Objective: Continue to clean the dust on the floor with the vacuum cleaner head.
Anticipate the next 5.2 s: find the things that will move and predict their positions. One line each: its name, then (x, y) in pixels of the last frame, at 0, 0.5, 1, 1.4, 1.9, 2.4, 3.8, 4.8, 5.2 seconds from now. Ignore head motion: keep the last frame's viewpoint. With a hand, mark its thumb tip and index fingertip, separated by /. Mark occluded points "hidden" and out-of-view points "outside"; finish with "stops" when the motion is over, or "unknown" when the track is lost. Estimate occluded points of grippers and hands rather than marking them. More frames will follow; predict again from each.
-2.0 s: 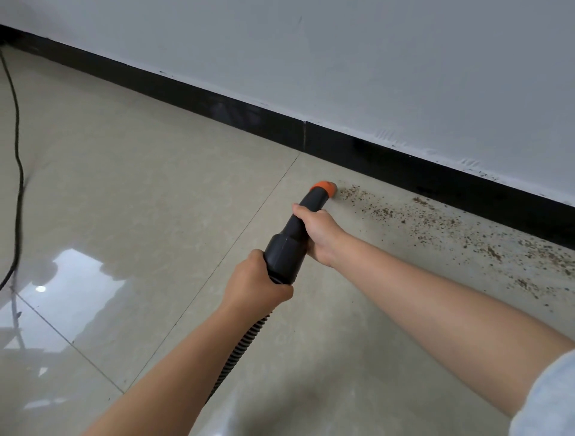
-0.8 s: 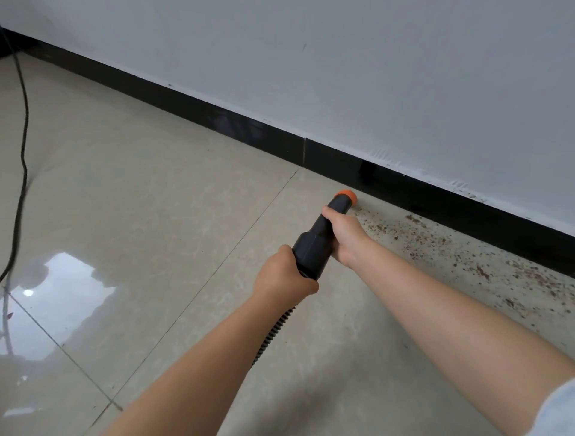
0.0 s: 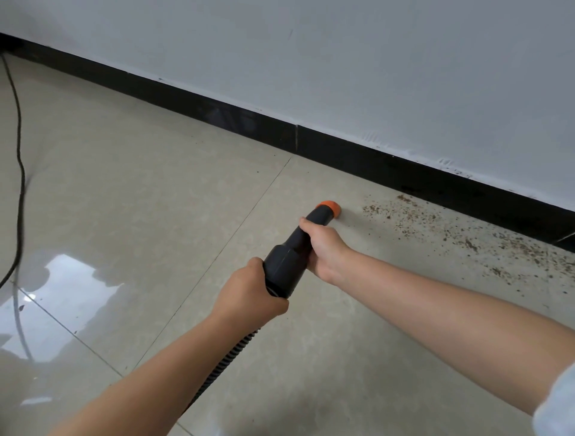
black vacuum hose handle with orange nozzle: (295, 246) (286, 205) (231, 223) (228, 205) (241, 180) (186, 174) (248, 198) (292, 256) (322, 268)
left hand: (282, 295)/(268, 274) (277, 248)/(265, 235) (219, 264)/(206, 251) (221, 245)/(208, 235) (233, 214)/(225, 204) (186, 206)/(174, 198) (237, 235)/(224, 220) (272, 303)/(260, 279) (307, 318)/(293, 294)
right hand: (296, 219)/(297, 229) (284, 183)/(282, 189) (232, 203)/(232, 207) (226, 193)/(228, 194) (241, 175)/(242, 176) (187, 169)/(185, 167) (249, 185)/(254, 190) (298, 237)/(299, 240) (327, 255)/(325, 252)

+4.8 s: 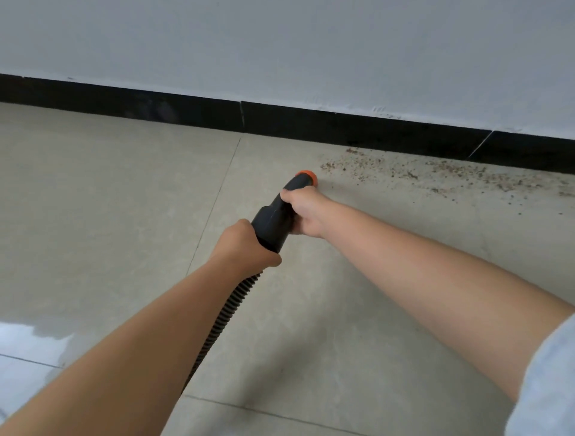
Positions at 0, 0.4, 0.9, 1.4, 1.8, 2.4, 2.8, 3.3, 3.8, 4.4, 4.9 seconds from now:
black vacuum hose handle with orange nozzle: (279, 212) (308, 216) (307, 222) (313, 199) (319, 185) (318, 196) (317, 202) (319, 207) (323, 184) (238, 203) (301, 208)
left hand: (275, 256)/(256, 240) (308, 259)/(290, 243) (314, 266)/(295, 253) (314, 242)/(298, 229) (321, 224)/(307, 212) (315, 238)/(302, 225) (333, 239)/(302, 228) (322, 246)/(302, 233) (327, 220)/(308, 208) (251, 239)/(230, 235) (299, 249)/(280, 236)
right hand: (279, 195)/(279, 200) (309, 204)/(305, 204) (304, 204)/(305, 208) (312, 180)/(313, 187) (319, 166)/(321, 169) (318, 181)/(327, 175) (315, 183)/(321, 180) (319, 187)/(325, 187) (320, 168)/(326, 164) (227, 185)/(242, 174) (299, 193)/(304, 191)

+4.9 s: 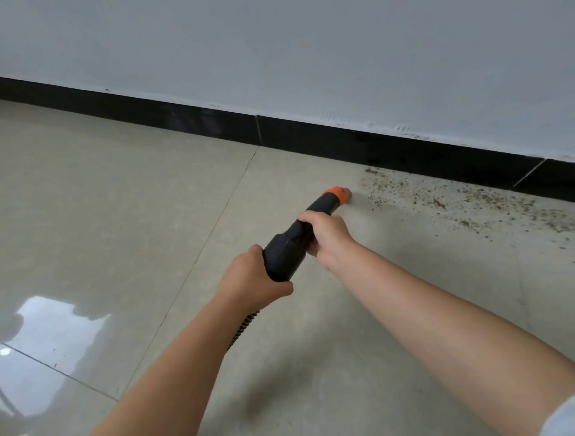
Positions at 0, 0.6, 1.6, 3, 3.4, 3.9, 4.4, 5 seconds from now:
black vacuum hose handle with orange nozzle: (296, 236) (346, 237) (348, 199) (471, 213) (509, 222) (426, 204) (262, 196) (248, 196)
left hand: (286, 283)/(268, 265) (331, 284)/(312, 265) (347, 237)/(329, 224) (463, 251)/(445, 231) (503, 259)/(481, 239) (420, 246)/(400, 229) (262, 236)/(242, 227) (247, 233)/(231, 224)
right hand: (296, 219)/(304, 216) (344, 219)/(346, 222) (350, 174)/(356, 182) (480, 190)/(483, 201) (515, 199)/(517, 208) (431, 179)/(435, 185) (258, 177)/(269, 178) (247, 181)/(260, 180)

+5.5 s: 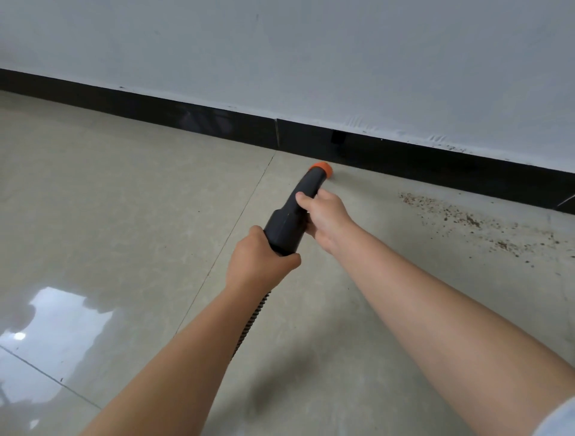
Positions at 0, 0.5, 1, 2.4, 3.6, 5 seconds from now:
black vacuum hose handle with orange nozzle: (293, 212) (268, 232) (369, 230) (469, 237) (539, 258) (341, 222)
left hand: (293, 254)/(273, 242) (269, 277)/(249, 266) (367, 276)/(345, 259) (464, 284)/(437, 264) (536, 303)/(508, 279) (336, 264)/(317, 250)
right hand: (294, 196)/(297, 192) (265, 212)/(280, 208) (371, 212)/(380, 210) (473, 218)/(474, 213) (541, 240)/(543, 236) (347, 205)/(351, 205)

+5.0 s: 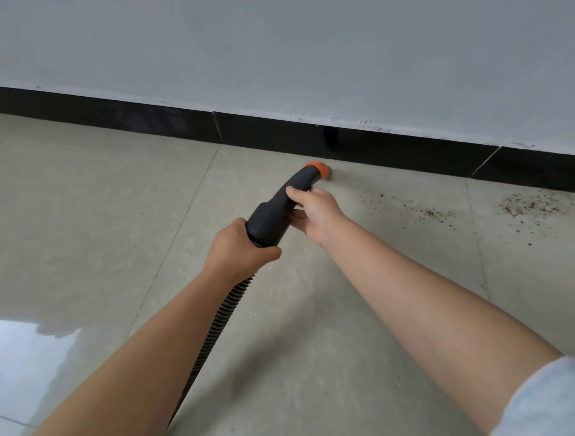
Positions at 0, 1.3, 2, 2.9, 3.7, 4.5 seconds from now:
black vacuum hose handle with orange nozzle: (279, 207) (324, 224) (345, 228) (325, 235) (302, 243) (345, 256)
left hand: (275, 247)/(256, 236) (310, 267)/(293, 247) (328, 266)/(309, 245) (314, 271)/(292, 256) (293, 281)/(274, 234) (336, 287)/(324, 236)
right hand: (283, 191)/(290, 190) (331, 191)/(336, 203) (350, 200)/(358, 208) (341, 201)/(358, 202) (314, 213)/(336, 212) (359, 226)/(386, 227)

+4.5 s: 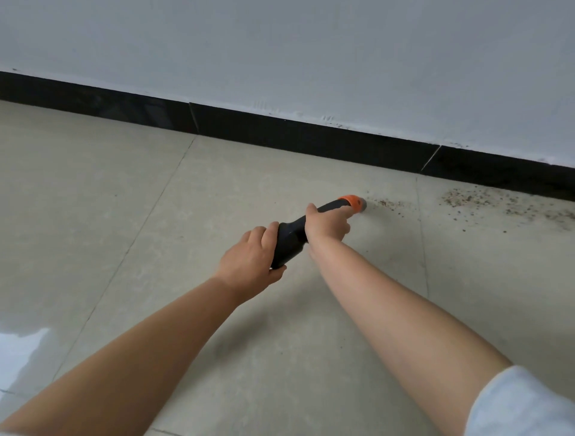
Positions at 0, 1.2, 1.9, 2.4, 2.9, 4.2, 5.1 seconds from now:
black vacuum hose handle with orange nozzle: (299, 231) (294, 200) (321, 205) (296, 191) (362, 197) (169, 234) (309, 222)
left hand: (288, 255)/(280, 211) (281, 232)/(272, 194) (313, 228)/(304, 195) (288, 220)/(275, 190) (350, 221)/(341, 187) (136, 266)/(130, 242) (276, 237)/(280, 213)
right hand: (312, 205)/(338, 209) (308, 173)/(330, 176) (330, 177)/(348, 181) (305, 167)/(326, 166) (370, 178)/(388, 177) (175, 212)/(219, 210) (316, 209)/(337, 214)

